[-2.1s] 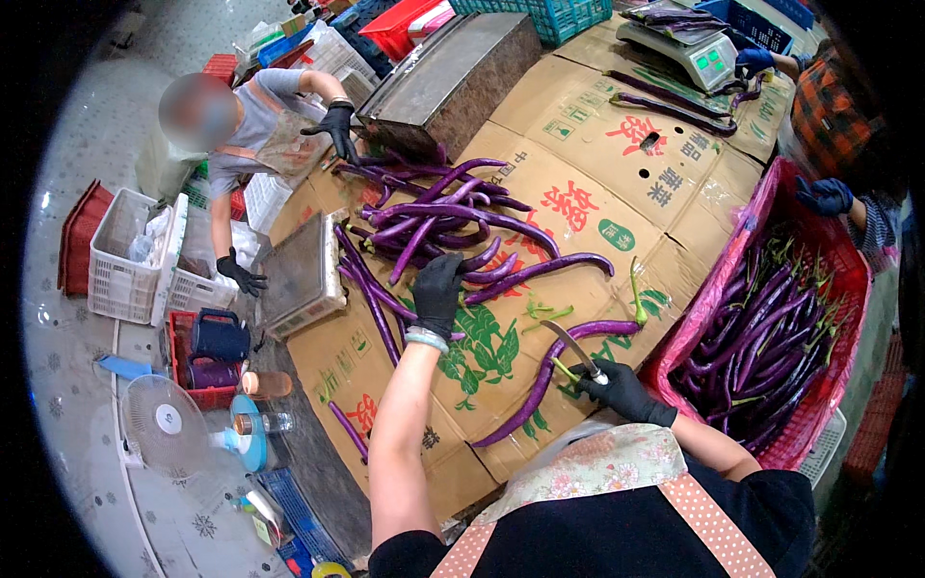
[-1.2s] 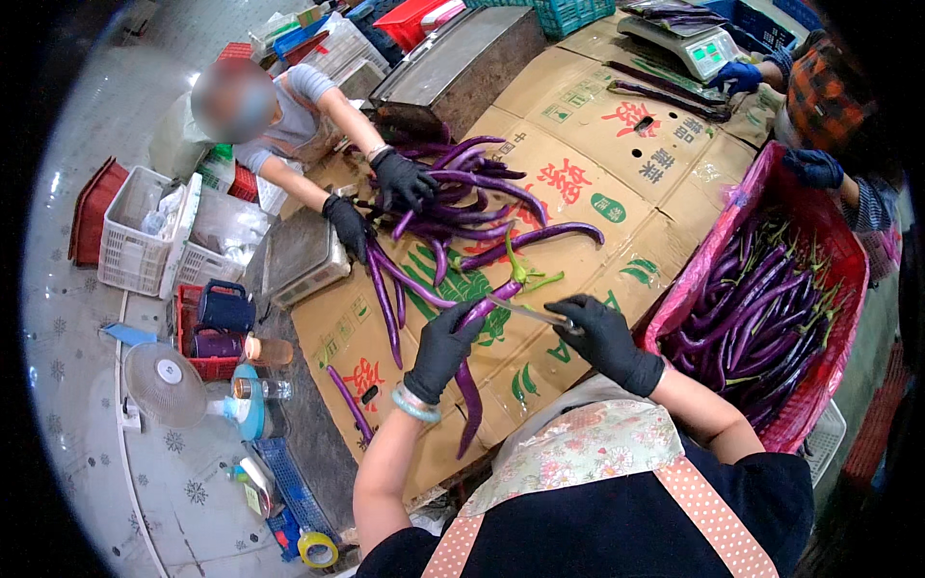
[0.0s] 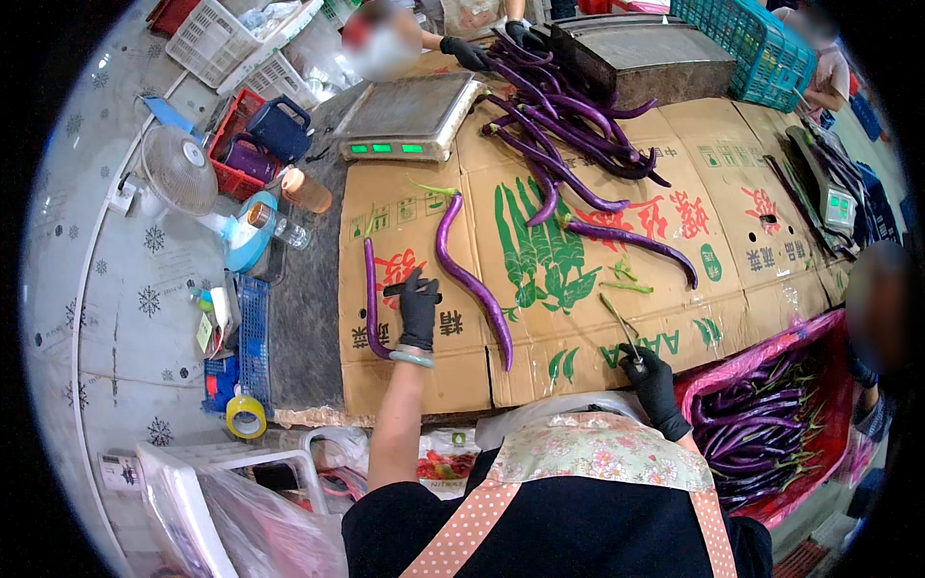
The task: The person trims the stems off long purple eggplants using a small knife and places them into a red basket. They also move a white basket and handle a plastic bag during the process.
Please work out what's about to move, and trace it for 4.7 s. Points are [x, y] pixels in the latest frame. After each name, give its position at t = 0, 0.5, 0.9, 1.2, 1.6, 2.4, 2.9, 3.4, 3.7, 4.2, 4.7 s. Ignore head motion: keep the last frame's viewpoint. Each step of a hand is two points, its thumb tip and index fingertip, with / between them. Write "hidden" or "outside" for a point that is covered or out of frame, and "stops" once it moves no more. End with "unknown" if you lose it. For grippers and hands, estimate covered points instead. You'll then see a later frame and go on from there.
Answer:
small curved knife: [626, 337] [622, 336] [646, 301] [680, 305] [684, 314] [596, 282] [632, 289] [616, 324] [656, 311] [626, 278] [592, 296]
long wavy purple eggplant: [457, 275] [467, 267] [507, 253] [527, 261] [531, 253] [546, 336] [539, 352] [532, 212] [584, 162] stops
cut green stems: [624, 280] [624, 280] [624, 280] [624, 280] [624, 280] [624, 280] [624, 280] [624, 280] [624, 280] [622, 273] [609, 291]
left hand: [435, 281]/[419, 269] [451, 240]/[446, 242] [460, 219]/[460, 208] [463, 222]/[457, 192] [462, 226]/[472, 191] [561, 357]/[578, 347] [540, 374]/[563, 372] [518, 133]/[538, 138] [498, 172]/[494, 162] [406, 323]/[390, 305] [408, 314]/[393, 297]
right hand: [625, 364]/[626, 350] [617, 365]/[616, 351] [627, 313]/[606, 306] [645, 319]/[635, 304] [648, 325]/[642, 305] [618, 304]/[620, 283] [640, 302]/[640, 294] [625, 346]/[633, 334] [657, 319]/[661, 314] [641, 291]/[646, 277] [618, 310]/[618, 301]

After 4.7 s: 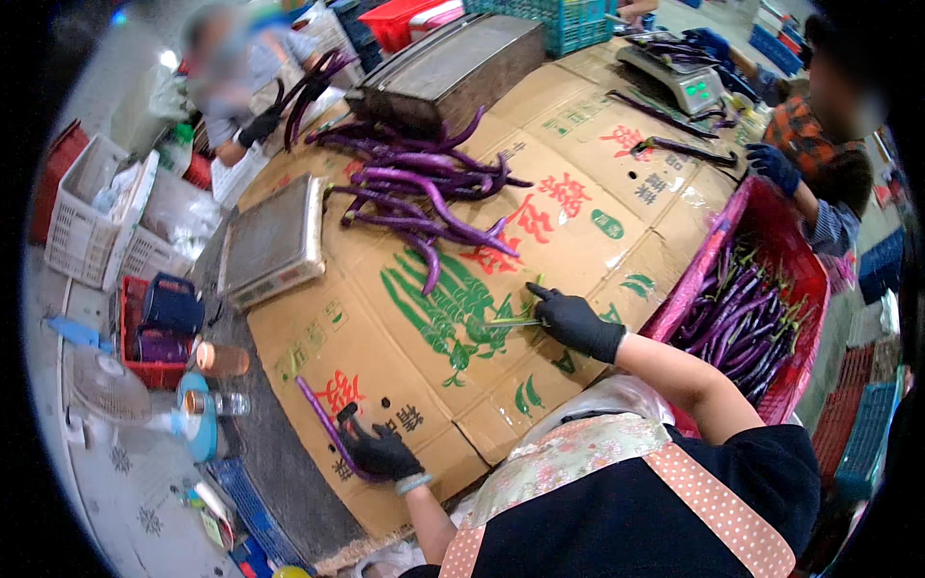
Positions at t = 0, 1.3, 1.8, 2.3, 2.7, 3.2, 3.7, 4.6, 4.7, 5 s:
small curved knife: [516, 322] hidden [784, 417] [777, 409] [776, 410] [785, 395] [751, 376] [767, 365] [768, 369] [593, 351]
cut green stems: [529, 308] [818, 421] [759, 493] [759, 493] [759, 493] [759, 493] [759, 493] hidden hidden hidden
bunch of long purple eggplants: hidden [747, 365] [747, 365] [737, 356] [725, 356] [749, 368] [731, 359] [750, 294] [738, 300] [543, 327]
left hand: [370, 430]/[349, 423] [579, 310]/[579, 280] [738, 385]/[741, 339] [728, 378]/[734, 337] [721, 371]/[715, 346] [740, 373]/[735, 353] [730, 367]/[723, 367] [754, 339]/[752, 318] [746, 341]/[743, 314] [554, 365]/[552, 325]
right hand: [546, 320]/[542, 311] [819, 438]/[829, 439] [774, 420]/[781, 416] [764, 420]/[768, 418] [765, 420]/[770, 417] [766, 405]/[763, 401] [733, 385]/[730, 388] [748, 401]/[760, 372] [741, 406]/[753, 375] [585, 416]/[573, 391]

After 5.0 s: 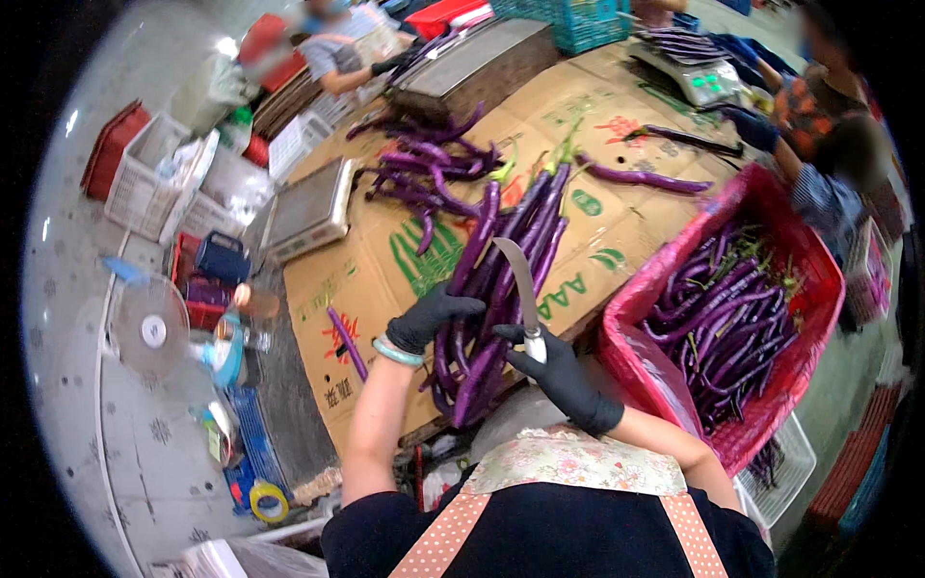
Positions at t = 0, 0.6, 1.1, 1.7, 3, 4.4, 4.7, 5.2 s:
small curved knife: [525, 296] [504, 289] [521, 286] [497, 238] [604, 173] [575, 244] [565, 220] [592, 199]
bunch of long purple eggplants: [502, 282] [448, 310] stops
long hooked purple eggplant: hidden [403, 323] [400, 316] [438, 286] [469, 263] [417, 170] stops
long straight purple eggplant: hidden hidden hidden hidden hidden [467, 275] [476, 268] [498, 265]
long dark purple eggplant: hidden hidden hidden hidden hidden [497, 261] [500, 269] [451, 298]
left hand: [485, 301]/[495, 272] [371, 351]/[379, 341] [401, 280]/[411, 284] [432, 297]/[440, 274] [420, 285]/[444, 286] [482, 279]/[473, 242] [492, 284]/[487, 240] [510, 258]/[508, 233]
right hand: [509, 354]/[504, 331] [497, 327]/[501, 326] [526, 324]/[521, 311] [507, 261]/[511, 241] [575, 190]/[570, 177] [555, 265]/[554, 260] [540, 242]/[540, 228] [580, 231]/[586, 212]

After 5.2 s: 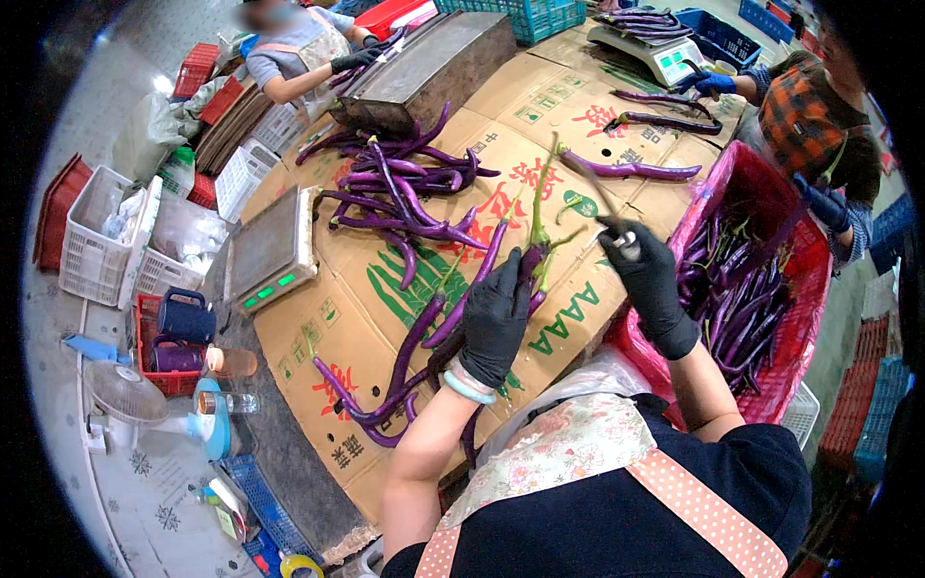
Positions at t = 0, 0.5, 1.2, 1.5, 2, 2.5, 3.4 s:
small curved knife: [608, 210] [551, 248] [502, 273] [529, 274] [579, 248] [605, 261] [573, 255]
long straight purple eggplant: [513, 296] [510, 286] [388, 350] [394, 357] [413, 328] [413, 203] [408, 202]
long dark purple eggplant: [462, 340] [453, 350] [437, 357] [437, 357] [437, 357] [437, 357] hidden
slender bright purple eggplant: [474, 286] [474, 286] [474, 286] [474, 286] [474, 286] [474, 286] [479, 268]
left hand: [522, 284]/[516, 256] [532, 297]/[533, 264] [253, 359]/[260, 339] [287, 366]/[273, 363] [376, 326]/[370, 309] [431, 217]/[432, 204] [480, 324]/[477, 295]
right hand: [600, 246]/[604, 224] [593, 257]/[585, 237] [507, 316]/[492, 300] [520, 305]/[490, 307] [551, 276]/[542, 276] [582, 282]/[574, 282] [569, 263]/[567, 248]

